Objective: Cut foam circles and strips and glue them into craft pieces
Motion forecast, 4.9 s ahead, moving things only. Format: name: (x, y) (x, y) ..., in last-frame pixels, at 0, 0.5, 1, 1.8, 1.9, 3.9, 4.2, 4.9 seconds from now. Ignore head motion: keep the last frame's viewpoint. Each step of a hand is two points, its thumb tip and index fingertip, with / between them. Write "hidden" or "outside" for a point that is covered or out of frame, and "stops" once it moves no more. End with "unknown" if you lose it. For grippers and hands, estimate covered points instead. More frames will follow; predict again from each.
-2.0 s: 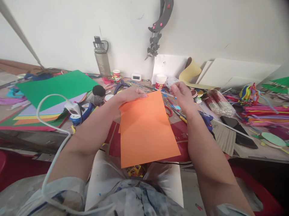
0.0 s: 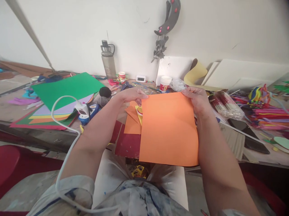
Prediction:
orange foam sheet: (169, 128) (160, 124) (159, 131) (156, 137) (155, 135) (167, 89) (166, 83) (173, 80)
left hand: (151, 100)/(147, 103) (147, 95)/(142, 100) (159, 101)/(151, 104) (150, 104)/(143, 106) (150, 104)/(143, 106) (148, 87)/(150, 88) (147, 86)/(149, 86) (150, 87)/(151, 89)
right hand: (178, 91)/(185, 95) (168, 93)/(176, 99) (165, 93)/(171, 96) unknown

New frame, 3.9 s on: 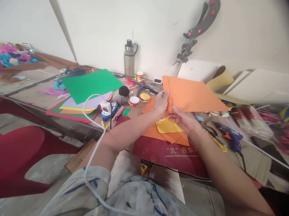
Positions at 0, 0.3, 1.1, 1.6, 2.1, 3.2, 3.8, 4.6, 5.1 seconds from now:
orange foam sheet: (191, 96) (192, 90) (199, 87) (173, 86) (174, 89) (165, 91) (171, 92) (167, 87) (168, 86)
yellow and red handled scissors: hidden hidden hidden (183, 116) (178, 115) (188, 105) (187, 108) (191, 109) (190, 108)
left hand: (169, 91)/(171, 92) (168, 89)/(170, 89) (171, 90)/(172, 93) (163, 91)/(163, 90) (163, 90)/(161, 90) (164, 93)/(161, 89) (163, 91)/(163, 89) (168, 91)/(165, 87) (173, 93)/(170, 88)
right hand: (170, 106)/(171, 108) (168, 108)/(170, 109) (169, 108)/(171, 110) (187, 103)/(187, 108) (181, 118)/(179, 113) (178, 102)/(178, 106) (175, 104)/(180, 110) (178, 107)/(183, 114) (179, 104)/(181, 112)

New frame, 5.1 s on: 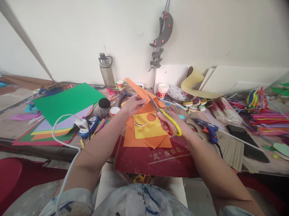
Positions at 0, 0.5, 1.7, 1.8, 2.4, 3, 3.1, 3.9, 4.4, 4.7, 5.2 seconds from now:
left hand: (149, 101)/(146, 96) (150, 102)/(147, 96) (146, 96)/(142, 95) (146, 96)/(143, 95) (148, 98)/(147, 96) (149, 99)/(147, 96) (149, 99)/(148, 96) (148, 97)/(147, 96) stops

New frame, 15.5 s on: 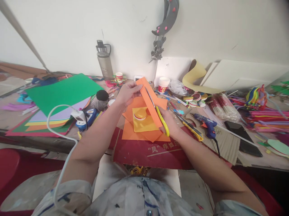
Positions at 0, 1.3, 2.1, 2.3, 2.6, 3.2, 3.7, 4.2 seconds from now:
orange foam sheet: (152, 100) (153, 105) (154, 107) (154, 107) (153, 107) (154, 108) (153, 109) (153, 109)
left hand: (147, 83)/(142, 87) (152, 90)/(148, 89) (152, 91)/(149, 91) (152, 91)/(149, 91) (150, 87)/(147, 91) (150, 87)/(147, 87) (150, 89)/(149, 82) (151, 88)/(149, 83)
right hand: (150, 120)/(151, 116) (152, 113)/(150, 113) (152, 113)/(151, 113) (152, 114)/(150, 111) (151, 115)/(151, 113) (151, 114)/(152, 114) (153, 115)/(153, 114) (153, 114)/(154, 114)

